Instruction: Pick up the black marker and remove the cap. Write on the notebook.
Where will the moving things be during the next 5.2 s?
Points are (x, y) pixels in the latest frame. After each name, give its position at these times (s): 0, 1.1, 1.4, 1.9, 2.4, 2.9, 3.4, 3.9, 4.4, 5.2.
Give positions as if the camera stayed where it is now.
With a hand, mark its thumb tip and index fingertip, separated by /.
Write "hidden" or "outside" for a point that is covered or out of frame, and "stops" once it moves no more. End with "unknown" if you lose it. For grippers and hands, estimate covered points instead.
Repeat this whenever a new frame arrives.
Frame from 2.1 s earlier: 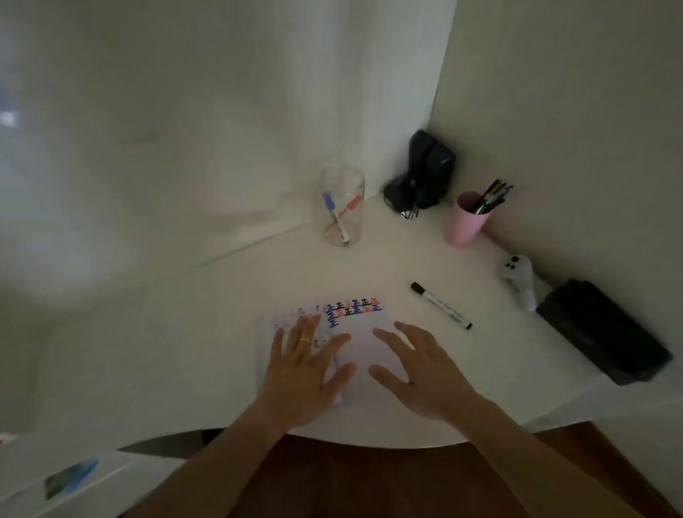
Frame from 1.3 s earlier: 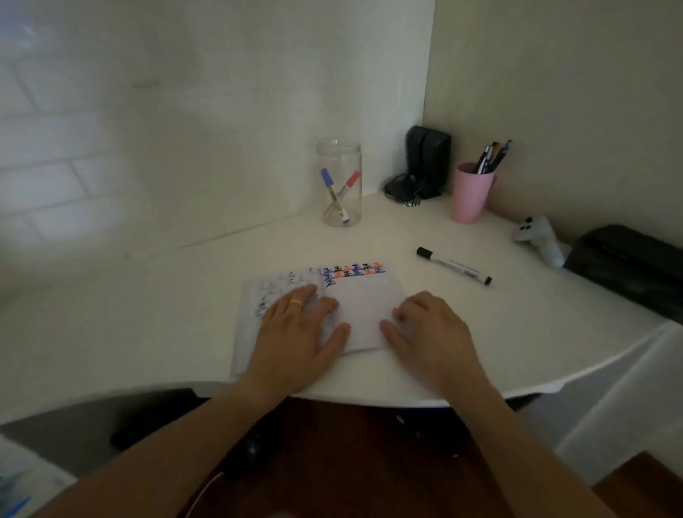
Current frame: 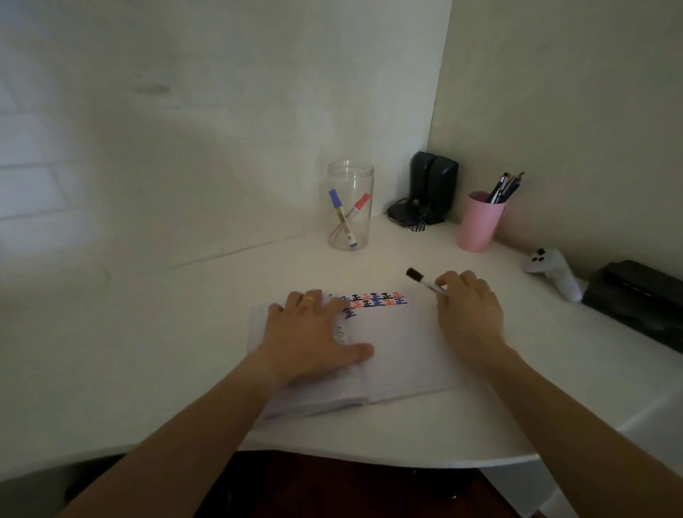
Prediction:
black whiteboard marker: (438, 289) (388, 269) (391, 265) (393, 263) (410, 258) (403, 279) (400, 289) stops
black marker cap: (414, 274) (346, 287) (351, 287) (360, 286) (346, 287) (334, 288) hidden hidden hidden hidden
left hand: (371, 349)/(349, 302) (354, 285)/(349, 290) (357, 277)/(343, 301) (357, 283)/(345, 306) (351, 290)/(343, 302) (342, 286)/(346, 289) stops
right hand: (446, 294)/(442, 281) (370, 268)/(362, 275) (376, 261)/(363, 274) (379, 257)/(366, 274) (401, 247)/(389, 265) (375, 288)/(373, 287) (371, 299)/(371, 300) stops

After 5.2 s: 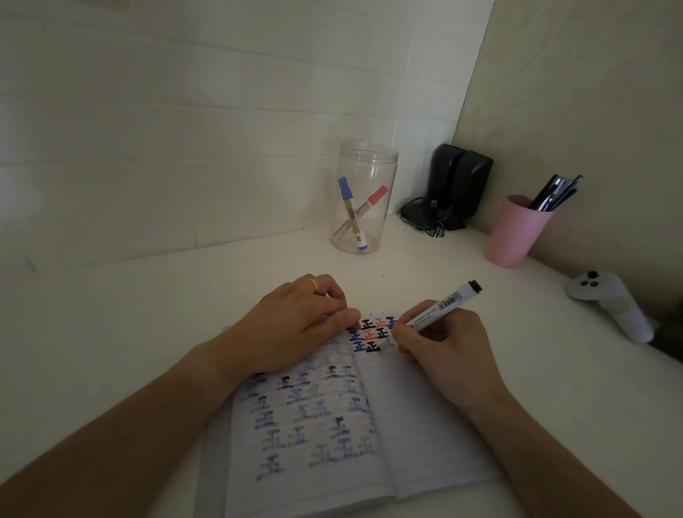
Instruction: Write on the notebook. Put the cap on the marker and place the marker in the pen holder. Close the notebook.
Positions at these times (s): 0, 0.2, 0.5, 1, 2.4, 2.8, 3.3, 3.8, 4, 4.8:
black whiteboard marker: (433, 314) (435, 313) (452, 289) (431, 275) (396, 277) (394, 286) (362, 318) (402, 143) (405, 106) (354, 212)
black marker cap: hidden hidden hidden (320, 277) (342, 271) (342, 281) (348, 263) (428, 99) (434, 66) (366, 188)
left hand: (356, 309)/(358, 321) (355, 310)/(356, 321) (356, 303)/(358, 305) (338, 279)/(344, 258) (331, 274)/(336, 261) (330, 274)/(337, 277) (336, 268)/(337, 238) (313, 265)/(310, 245) (310, 264)/(307, 247) (312, 266)/(308, 252)
right hand: (397, 329)/(397, 334) (399, 327)/(401, 333) (414, 296)/(413, 296) (416, 267)/(408, 256) (404, 275)/(392, 268) (402, 284)/(390, 275) (363, 317)/(368, 257) (402, 151)/(437, 95) (418, 110)/(449, 62) (386, 154)/(387, 156)

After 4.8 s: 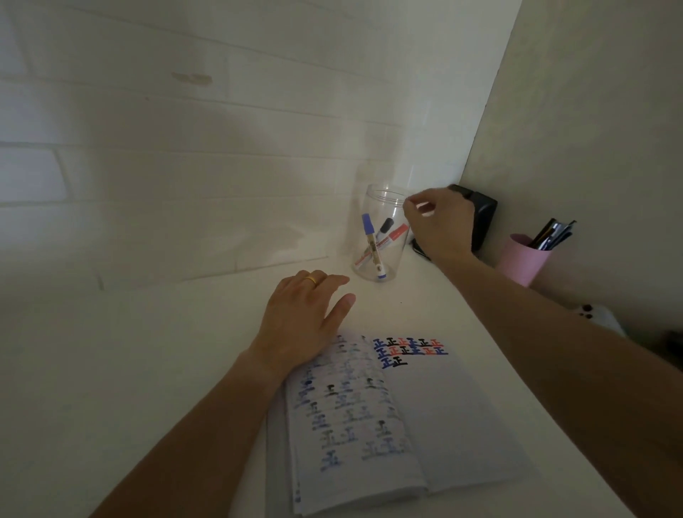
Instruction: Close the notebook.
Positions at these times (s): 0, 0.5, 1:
left hand: (348, 294)/(342, 281) (385, 385)/(366, 344) (379, 435)/(353, 380)
right hand: (410, 201)/(410, 201) (457, 389)/(446, 371) (451, 438)/(440, 391)

